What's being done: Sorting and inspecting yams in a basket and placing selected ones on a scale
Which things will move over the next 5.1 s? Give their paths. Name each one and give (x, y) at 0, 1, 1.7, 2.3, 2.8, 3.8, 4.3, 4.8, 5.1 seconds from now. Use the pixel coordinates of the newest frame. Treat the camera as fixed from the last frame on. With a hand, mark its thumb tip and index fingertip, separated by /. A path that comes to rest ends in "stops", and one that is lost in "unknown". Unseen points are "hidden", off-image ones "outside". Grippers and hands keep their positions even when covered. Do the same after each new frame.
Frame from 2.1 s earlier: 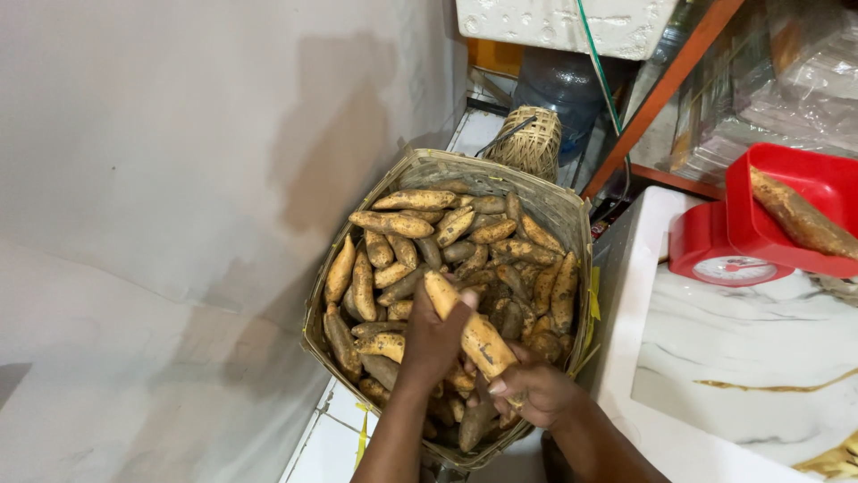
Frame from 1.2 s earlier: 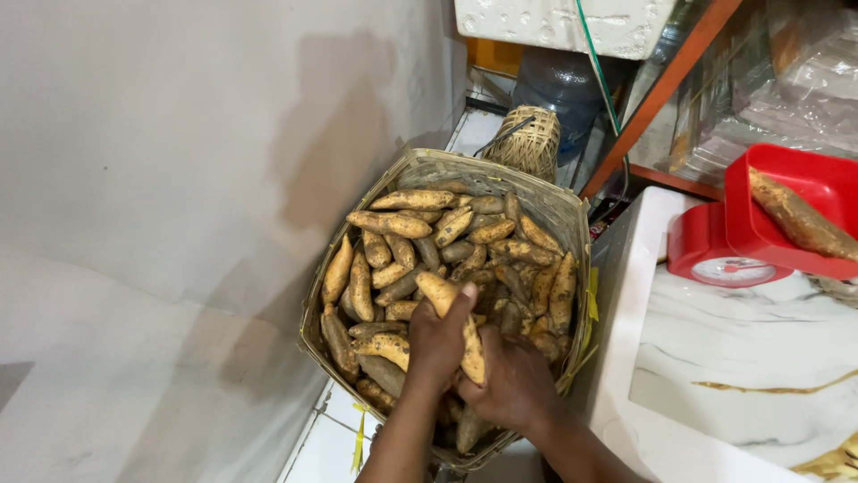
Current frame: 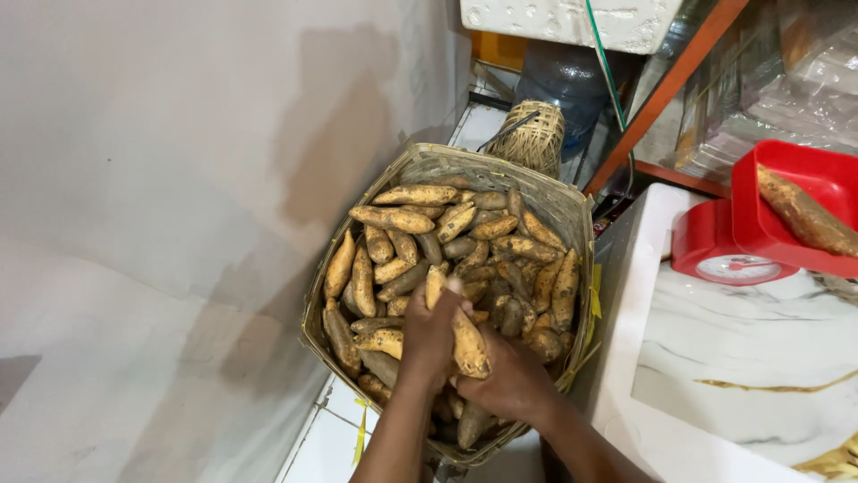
left hand: (456, 286)/(444, 286) (461, 285)/(462, 295) (462, 281)/(444, 286) (488, 301)/(461, 294) (505, 314)/(464, 288) (437, 276)/(451, 299) (473, 292)/(459, 288) (475, 298)/(438, 271) (451, 276)/(432, 282)
right hand: (457, 385)/(476, 328) (470, 391)/(463, 365) (475, 377)/(484, 336) (466, 378)/(481, 338) (465, 378)/(472, 345) (451, 387)/(459, 334) (462, 377)/(475, 334) (472, 386)/(465, 367) (469, 381)/(484, 331)

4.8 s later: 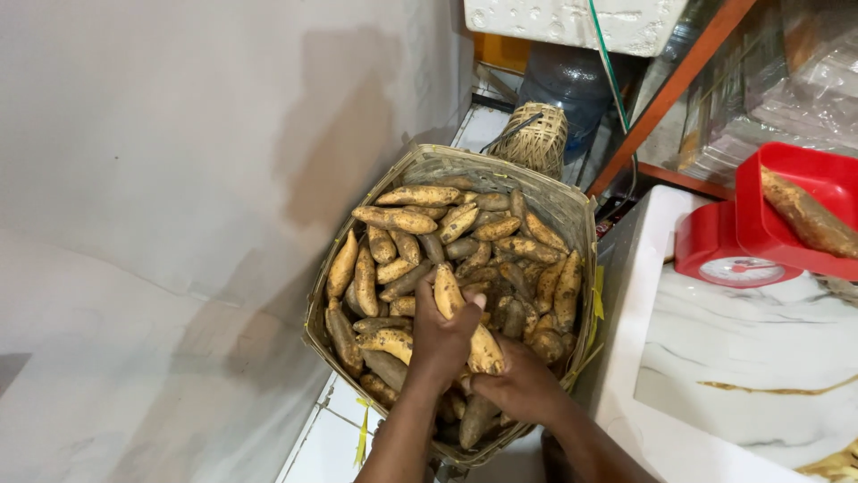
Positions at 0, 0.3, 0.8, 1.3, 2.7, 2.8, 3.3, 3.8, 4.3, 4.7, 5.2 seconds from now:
long pale yellow yam with dark spots: (468, 322) (461, 325) (458, 326) (473, 318) (478, 311) (470, 312) (471, 330) (459, 337) (465, 329) (456, 334) (472, 316)
left hand: (479, 296)/(441, 269) (455, 274)/(435, 280) (450, 279)/(437, 284) (504, 325)/(482, 292) (511, 315)/(481, 293) (499, 302)/(478, 306) (469, 290)/(471, 287) (427, 268)/(458, 297) (463, 283)/(467, 297) (406, 271)/(455, 292) (480, 289)/(479, 298)
right hand: (475, 384)/(468, 365) (471, 379)/(487, 329) (465, 382)/(476, 350) (465, 381)/(464, 345) (471, 375)/(483, 340) (470, 373)/(483, 330) (472, 390)/(468, 370) (454, 396)/(461, 341) (465, 393)/(457, 363) (467, 388)/(472, 350) (467, 380)/(467, 344)

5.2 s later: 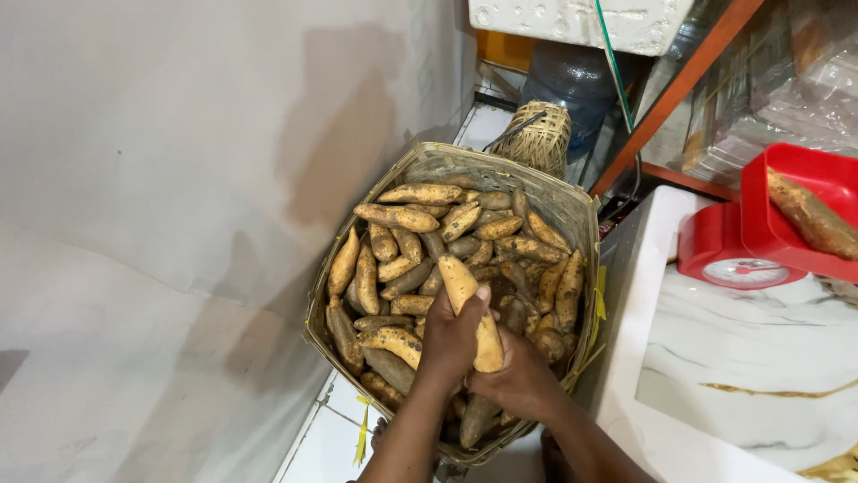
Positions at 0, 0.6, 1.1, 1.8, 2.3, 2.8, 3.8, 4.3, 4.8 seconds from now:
long pale yellow yam with dark spots: (475, 315) (460, 338) (460, 330) (461, 327) (478, 313) (471, 332) (506, 293) (531, 304) (535, 307)
left hand: (483, 288)/(482, 297) (443, 272)/(460, 291) (449, 277)/(467, 295) (445, 270)/(468, 294) (503, 307)/(481, 298) (469, 291)/(474, 296) (485, 299)/(494, 288) (515, 324)/(521, 293) (518, 323)/(514, 292)
right hand: (468, 380)/(469, 344) (458, 405)/(453, 358) (467, 391)/(469, 336) (467, 377)/(481, 333) (477, 378)/(471, 343) (472, 393)/(466, 371) (502, 326)/(503, 296) (528, 298)/(502, 299) (526, 289)/(523, 294)

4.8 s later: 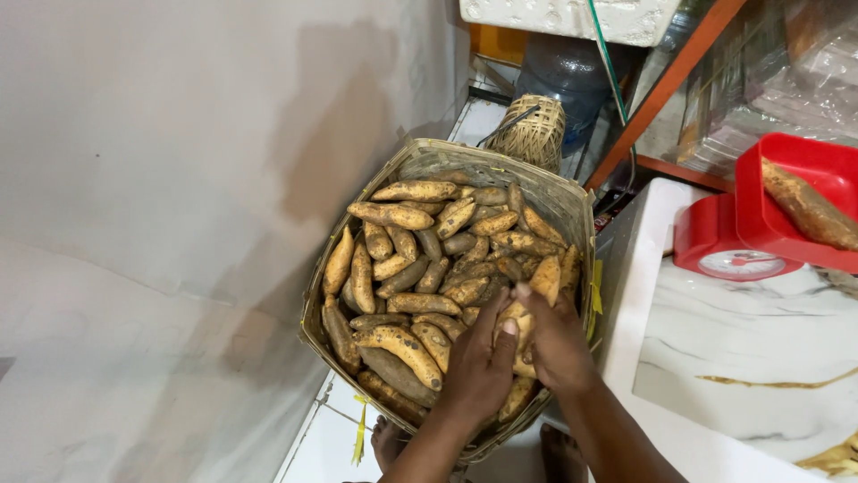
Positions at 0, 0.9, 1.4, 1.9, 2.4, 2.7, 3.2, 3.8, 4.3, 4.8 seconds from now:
long pale yellow yam with dark spots: (530, 303) (532, 305) (535, 305) (474, 312) (470, 327) (476, 313) (487, 313) (477, 318) (479, 311) (483, 310)
left hand: (512, 319)/(509, 288) (523, 337)/(510, 318) (532, 341)/(512, 309) (419, 279)/(416, 289) (435, 278)/(420, 269) (494, 295)/(471, 289) (513, 317)/(485, 279) (493, 294)/(473, 284) (501, 300)/(451, 277) (499, 302)/(471, 263)
right hand: (521, 285)/(517, 290) (532, 275)/(519, 285) (574, 256)/(528, 292) (516, 300)/(496, 293) (490, 373)/(472, 331) (475, 367)/(481, 326) (488, 376)/(479, 351) (477, 379)/(472, 361) (469, 364)/(490, 316) (486, 372)/(490, 321)

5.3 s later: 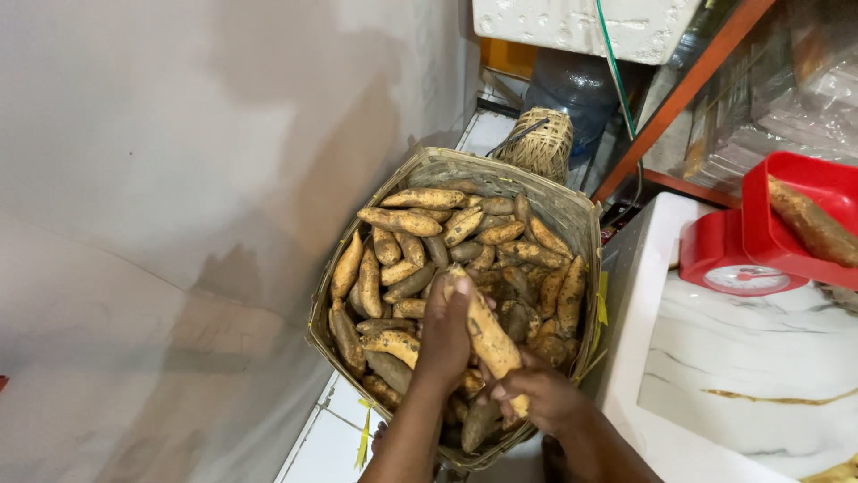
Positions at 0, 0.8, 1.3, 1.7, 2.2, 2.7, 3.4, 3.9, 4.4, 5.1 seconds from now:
long pale yellow yam with dark spots: (488, 337) (481, 340) (480, 342) (502, 349) (494, 328) (492, 330) (494, 323) (486, 323) (497, 317) (482, 323)
left hand: (470, 282)/(476, 286) (473, 282)/(481, 298) (466, 278)/(483, 297) (526, 338)/(484, 279) (510, 315)/(493, 291) (509, 318)/(493, 282) (505, 297)/(494, 285) (493, 283)/(486, 300) (526, 316)/(470, 273) (483, 276)/(472, 270)
right hand: (495, 392)/(485, 376) (473, 392)/(467, 374) (475, 393)/(473, 378) (504, 409)/(484, 393) (479, 379)/(471, 343) (483, 392)/(478, 362) (488, 377)/(474, 365) (483, 384)/(479, 350) (494, 375)/(493, 380) (476, 379)/(473, 362)

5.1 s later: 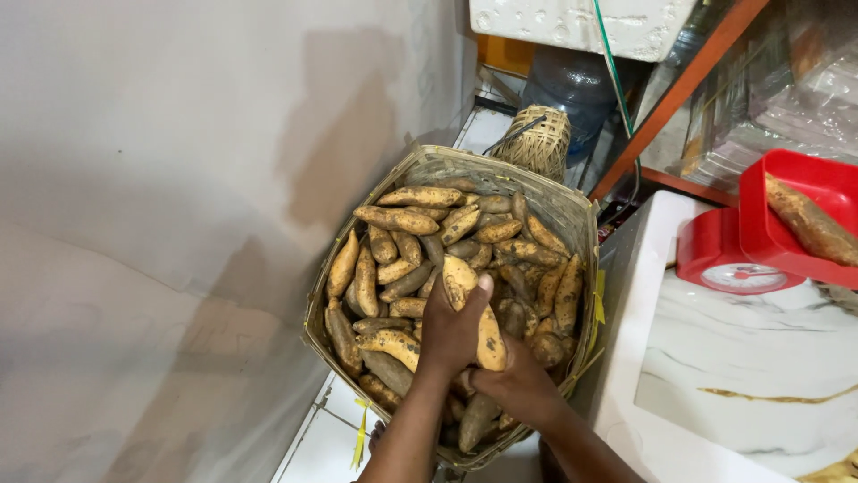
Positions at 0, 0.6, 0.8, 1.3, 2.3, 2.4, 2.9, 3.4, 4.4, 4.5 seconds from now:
left hand: (481, 275)/(470, 269) (471, 272)/(473, 274) (485, 287)/(462, 270) (459, 269)/(472, 296) (479, 278)/(490, 290) (475, 277)/(489, 292) (461, 270)/(486, 292) (490, 287)/(491, 284) stops
right hand: (473, 379)/(470, 362) (474, 381)/(468, 366) (473, 382)/(470, 365) (462, 377)/(458, 359) (479, 384)/(478, 373) stops

